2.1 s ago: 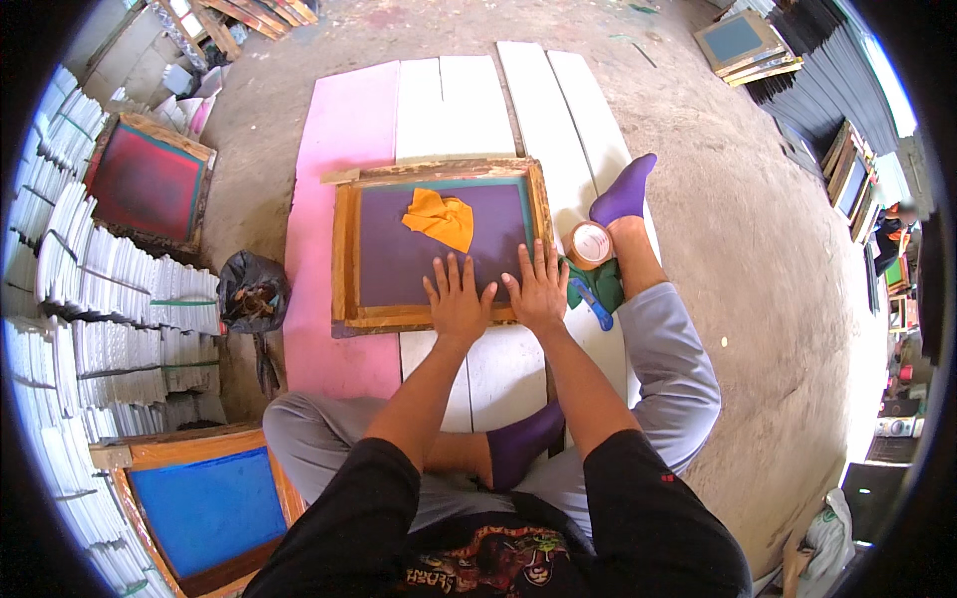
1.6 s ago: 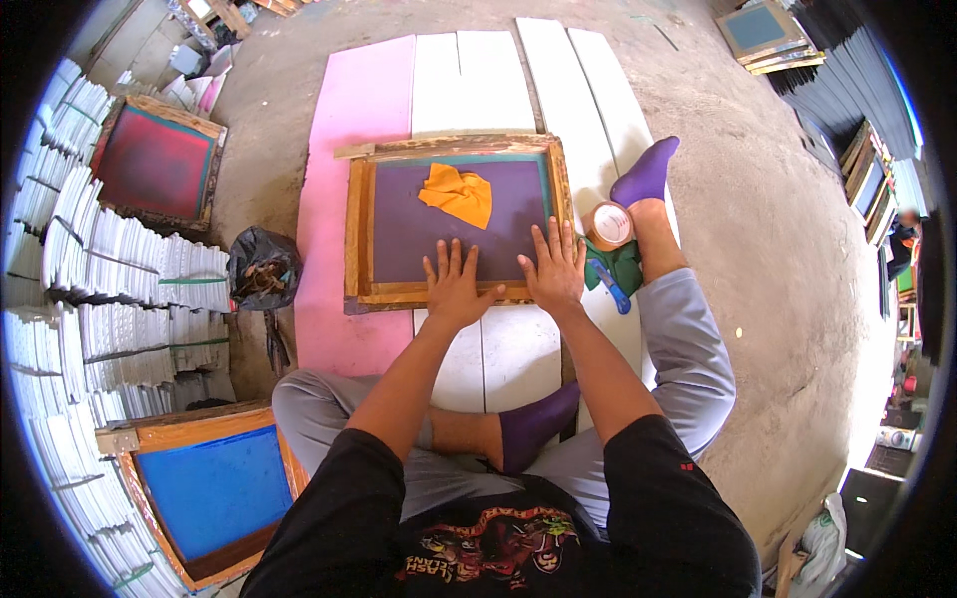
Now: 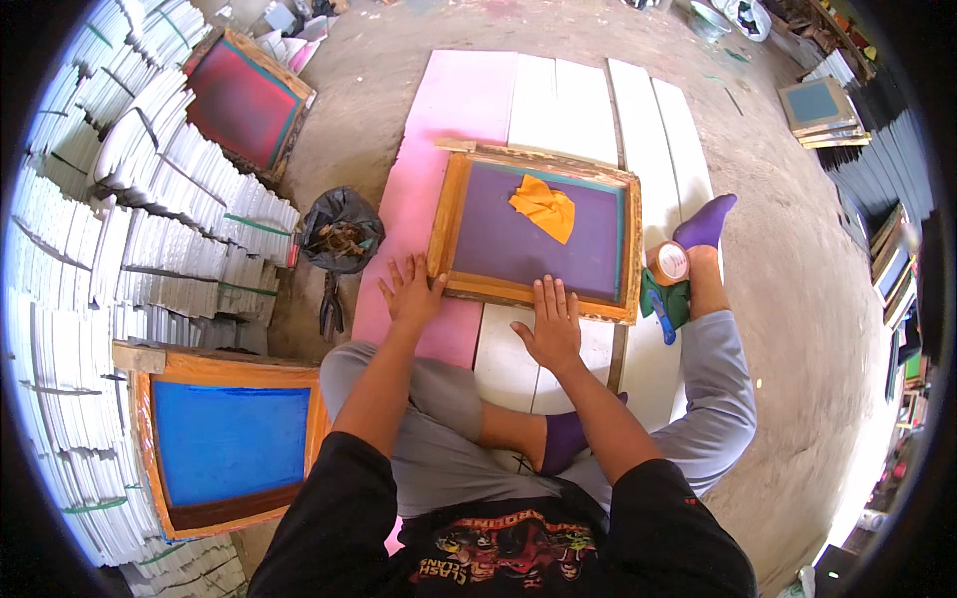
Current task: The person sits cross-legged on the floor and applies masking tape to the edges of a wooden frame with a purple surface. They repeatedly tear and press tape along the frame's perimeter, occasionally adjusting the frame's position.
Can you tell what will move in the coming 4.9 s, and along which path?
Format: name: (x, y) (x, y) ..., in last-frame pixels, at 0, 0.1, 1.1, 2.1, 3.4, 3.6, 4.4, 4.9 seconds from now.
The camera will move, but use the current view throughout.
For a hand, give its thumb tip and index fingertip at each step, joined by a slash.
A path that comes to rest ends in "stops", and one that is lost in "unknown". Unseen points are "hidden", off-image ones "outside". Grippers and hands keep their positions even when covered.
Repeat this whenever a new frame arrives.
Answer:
wooden frame with purple screen: (538, 232) (538, 232) (538, 232) (538, 232) (534, 228) (530, 226) (528, 225) (513, 236)
left hand: (439, 277)/(412, 254) (441, 277)/(417, 254) (437, 274)/(427, 257) (431, 271)/(423, 255) (468, 292)/(472, 282) (468, 291)/(476, 274) (444, 254)/(447, 243) (475, 294)/(454, 293)
right hand: (515, 321)/(540, 280) (508, 322)/(536, 280) (441, 301)/(444, 278) (517, 306)/(519, 287) (588, 318)/(587, 301) (585, 315)/(586, 298) (536, 327)/(547, 315) (554, 283)/(573, 269)

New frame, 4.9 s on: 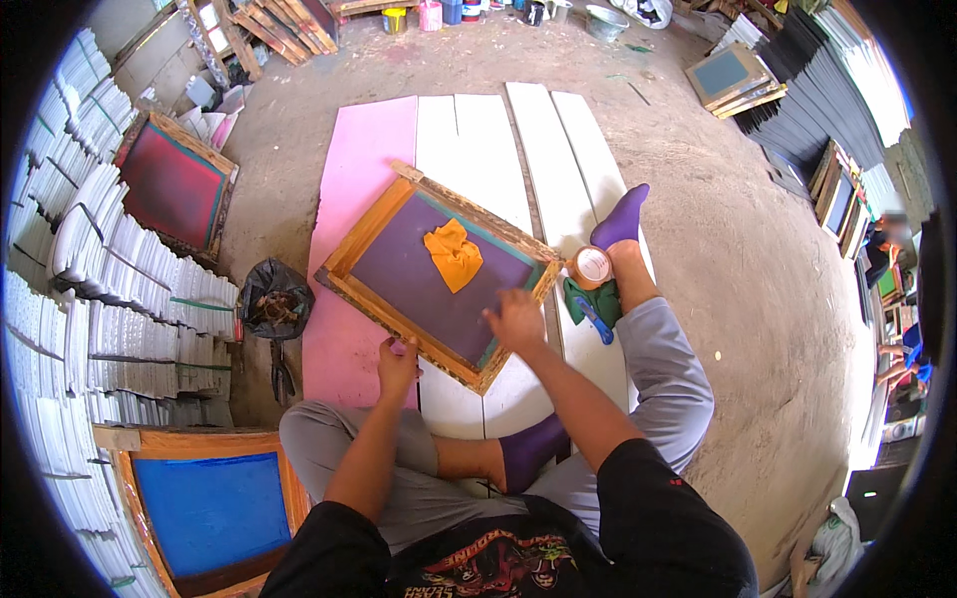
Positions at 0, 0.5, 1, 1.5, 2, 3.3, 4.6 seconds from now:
wooden frame with purple screen: (440, 275) (435, 280) (455, 280) stops
left hand: (413, 338)/(395, 340) (419, 345)/(392, 341) (392, 314)/(380, 290) (390, 326)/(379, 308) (389, 325)/(378, 308) (396, 330)/(386, 310) (380, 315)/(369, 303)
right hand: (486, 313)/(503, 296) (536, 271)/(547, 253) (539, 329)/(559, 325) (536, 338)/(555, 333) (503, 349)/(498, 334) (418, 379)/(412, 357) (586, 285)/(590, 270)

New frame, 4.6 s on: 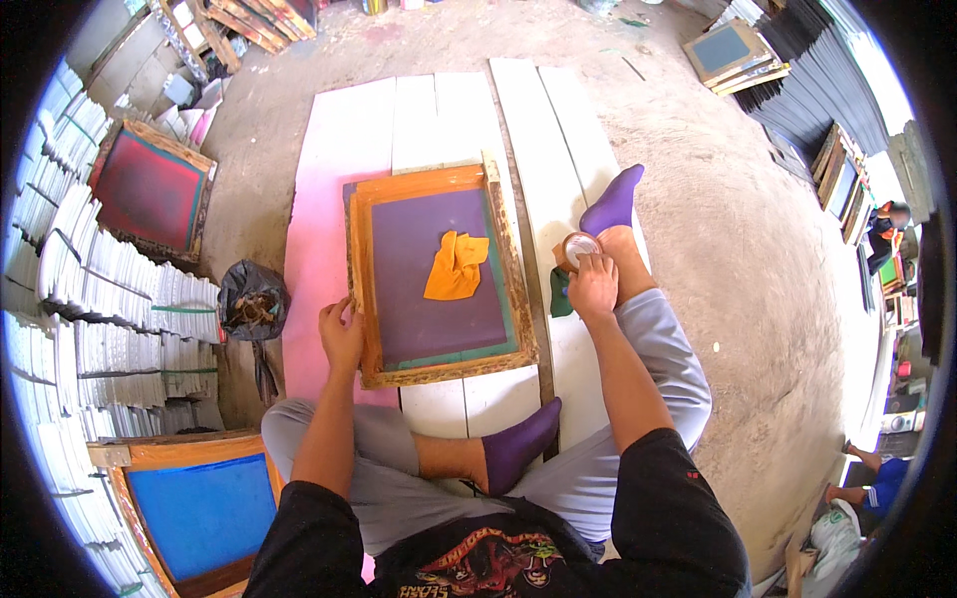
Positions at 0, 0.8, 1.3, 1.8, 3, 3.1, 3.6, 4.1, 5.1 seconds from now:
roll of brown tape: (579, 251) (569, 250) (563, 289) (540, 337) (470, 370) (458, 395) (471, 424) (465, 436) (490, 422)
left hand: (360, 311)/(348, 298) (525, 277)/(517, 242) (530, 291)/(521, 283) (503, 323)/(492, 321) (454, 386)/(458, 383) (456, 392)/(459, 388) (458, 421)/(458, 418) (464, 423)/(465, 418) (473, 422)/(472, 416)
right hand: (575, 272)/(579, 257) (587, 283)/(578, 273) (575, 320)/(577, 309) (549, 341)/(553, 327) (476, 382)/(488, 371) (480, 392)/(489, 379) (480, 410)/(474, 398) (484, 411)/(481, 400) (486, 397)/(479, 382)

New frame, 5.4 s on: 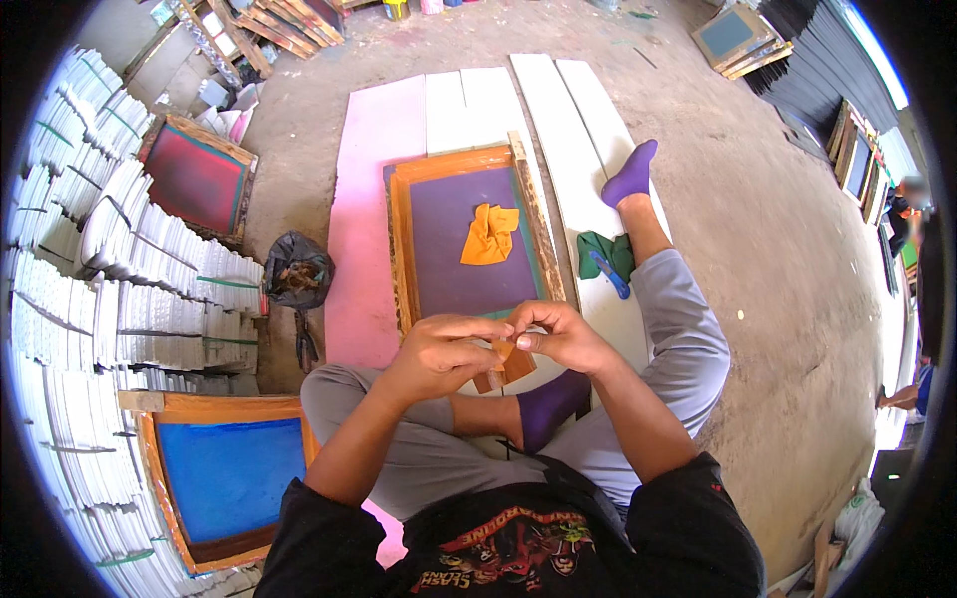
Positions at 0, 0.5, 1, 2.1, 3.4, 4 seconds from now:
roll of brown tape: (505, 366) (495, 359) (525, 316) (515, 292) (526, 302) (535, 294)
left hand: (495, 363)/(496, 358) (485, 360)/(489, 352) (489, 303)/(474, 237) (508, 253)/(513, 254) (511, 260)/(513, 257) (512, 249)/(517, 252)
right hand: (516, 342)/(513, 337) (496, 331)/(492, 332) (512, 255)/(513, 262) (532, 263)/(539, 253) (538, 253)/(536, 256) (613, 279)/(613, 277)

